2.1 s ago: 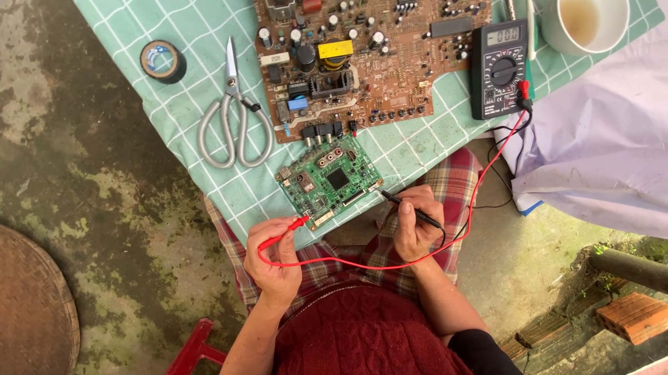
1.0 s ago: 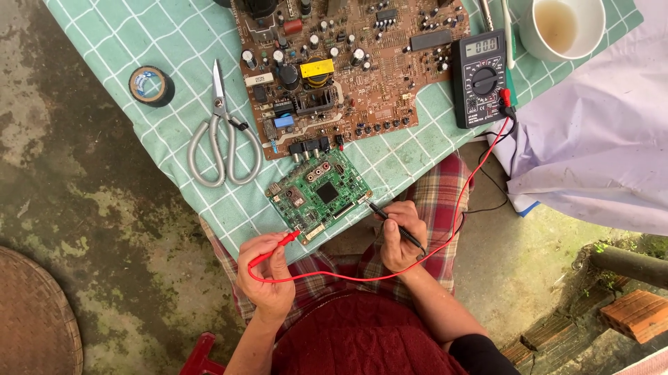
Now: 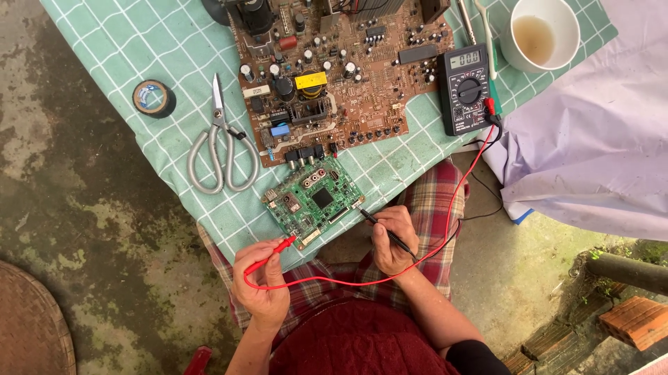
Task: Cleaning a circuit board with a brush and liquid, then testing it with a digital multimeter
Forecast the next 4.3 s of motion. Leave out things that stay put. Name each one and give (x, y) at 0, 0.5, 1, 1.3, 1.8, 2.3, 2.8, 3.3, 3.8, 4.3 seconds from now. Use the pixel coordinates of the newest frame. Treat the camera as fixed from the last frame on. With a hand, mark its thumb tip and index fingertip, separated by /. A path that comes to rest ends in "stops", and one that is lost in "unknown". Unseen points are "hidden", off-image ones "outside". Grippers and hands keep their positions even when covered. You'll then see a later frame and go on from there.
red multimeter probe: (270, 254) (272, 272) (278, 271) (277, 268) (273, 266) (272, 265) (272, 266) (277, 268) (285, 265) (283, 264)
black multimeter probe: (386, 231) (385, 226) (386, 226) (387, 229) (352, 249) (351, 249) (347, 248) (349, 246) (347, 247) (353, 244)
left hand: (279, 255)/(269, 251) (281, 271)/(269, 270) (281, 271)/(282, 269) (280, 268)/(281, 266) (277, 266)/(277, 264) (277, 262)/(276, 262) (277, 263)/(276, 263) (281, 266)/(282, 264) (287, 266)/(293, 263) (293, 264)/(283, 264)
right hand: (376, 225)/(380, 223) (376, 221)/(378, 221) (381, 221)/(382, 219) (382, 223)/(384, 219) (340, 244)/(341, 240) (340, 248)/(341, 242) (337, 247)/(339, 241) (341, 245)/(343, 238) (339, 245)/(342, 238) (343, 240)/(349, 239)

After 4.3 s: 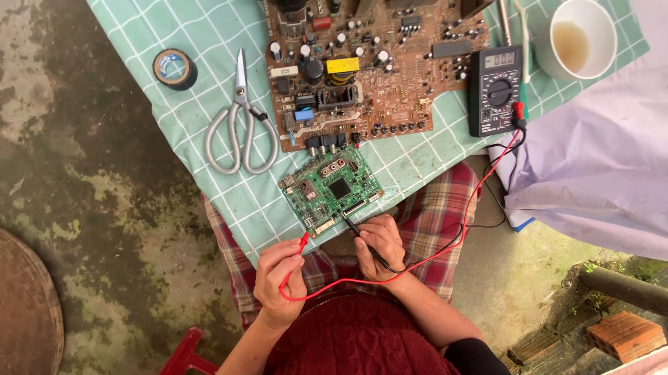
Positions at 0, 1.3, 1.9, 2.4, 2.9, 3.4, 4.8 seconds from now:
red multimeter probe: (295, 256) (275, 248) (271, 246) (273, 245) (276, 241) (279, 245) (297, 204)
left hand: (305, 257)/(297, 256) (280, 246)/(280, 247) (275, 244)/(276, 245) (277, 241)/(275, 243) (282, 237)/(282, 237) (285, 243)/(285, 240) (299, 200)/(303, 198)

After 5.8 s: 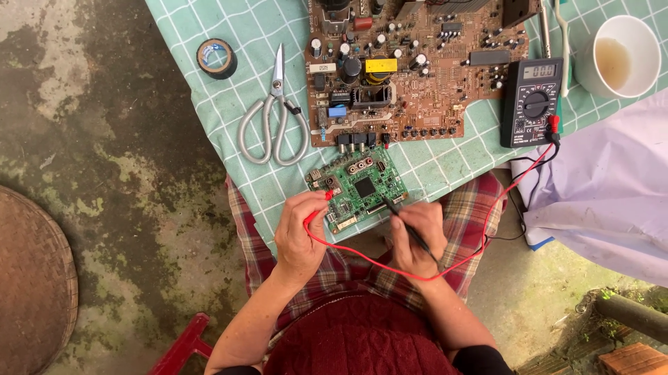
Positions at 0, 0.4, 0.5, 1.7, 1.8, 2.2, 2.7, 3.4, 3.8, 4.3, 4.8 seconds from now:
red multimeter probe: (318, 208) (317, 208) (318, 208) (317, 209) (318, 208) (316, 209) (315, 206) (317, 203) (317, 205) (318, 210) (327, 220)
black multimeter probe: (407, 225) (387, 199) (378, 205) (402, 175) (403, 176) (426, 195) (428, 193) (424, 199) (425, 202) (428, 200) (434, 203)
left hand: (322, 205)/(325, 203) (321, 207)/(324, 204) (321, 207)/(323, 204) (322, 208)/(324, 205) (322, 207)/(323, 204) (321, 207)/(323, 204) (321, 204)/(323, 201) (321, 201)/(323, 200) (322, 201)/(324, 202) (324, 209)/(325, 207) (332, 218)/(333, 216)
right hand: (392, 216)/(398, 210) (369, 185)/(375, 182) (363, 190)/(368, 188) (388, 167)/(392, 169) (389, 167)/(393, 168) (418, 184)/(416, 188) (421, 185)/(419, 188) (416, 186)/(413, 191) (416, 190)/(414, 194) (421, 192)/(415, 196) (425, 194)/(420, 196)

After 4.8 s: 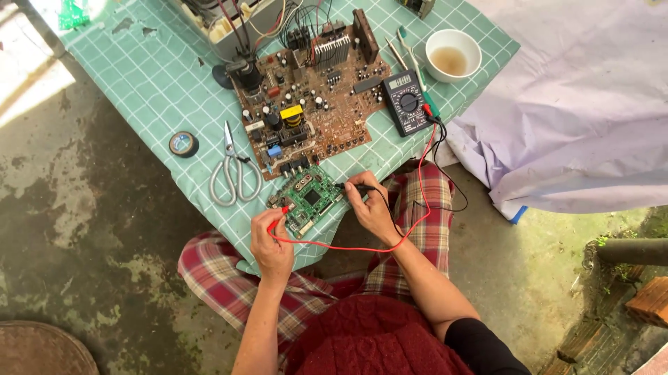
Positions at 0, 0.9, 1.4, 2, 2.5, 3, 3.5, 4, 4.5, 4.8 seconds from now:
red multimeter probe: (279, 218) (277, 216) (290, 215) (290, 213) (291, 214) (292, 214) (299, 215) stops
black multimeter probe: (356, 186) (357, 185) (338, 189) (339, 189) (342, 192) stops
left hand: (282, 215)/(282, 214) (278, 216)/(279, 211) (292, 214)/(292, 212) (291, 211)/(291, 211) (292, 212)/(292, 212) (294, 212)/(293, 212) (302, 214)/(301, 213) stops
right hand: (347, 182)/(346, 185) (346, 182)/(347, 186) (325, 186)/(327, 186) (327, 187)/(327, 187) (330, 189)/(332, 192) (333, 191)/(336, 196) (330, 196)/(333, 201) (328, 197)/(332, 202) (329, 197)/(333, 202) (332, 191)/(335, 196)

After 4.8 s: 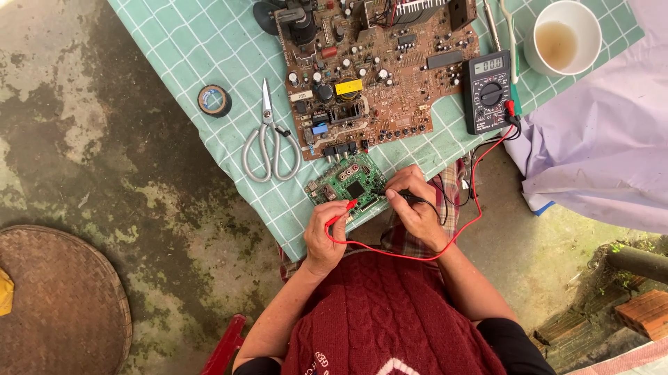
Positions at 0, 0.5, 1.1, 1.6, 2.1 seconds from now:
red multimeter probe: (341, 213) (307, 183) (317, 183) stops
black multimeter probe: (403, 195) (368, 180) (359, 176) (356, 179) (361, 174)
left hand: (344, 210)/(345, 209) (309, 183)/(309, 179) (322, 180)/(324, 178) (326, 181)/(328, 177) (327, 181)/(321, 175)
right hand: (387, 189)/(388, 194) (348, 171)/(354, 174) (340, 168)/(348, 173) (338, 169)/(347, 175) (346, 171)/(352, 173)

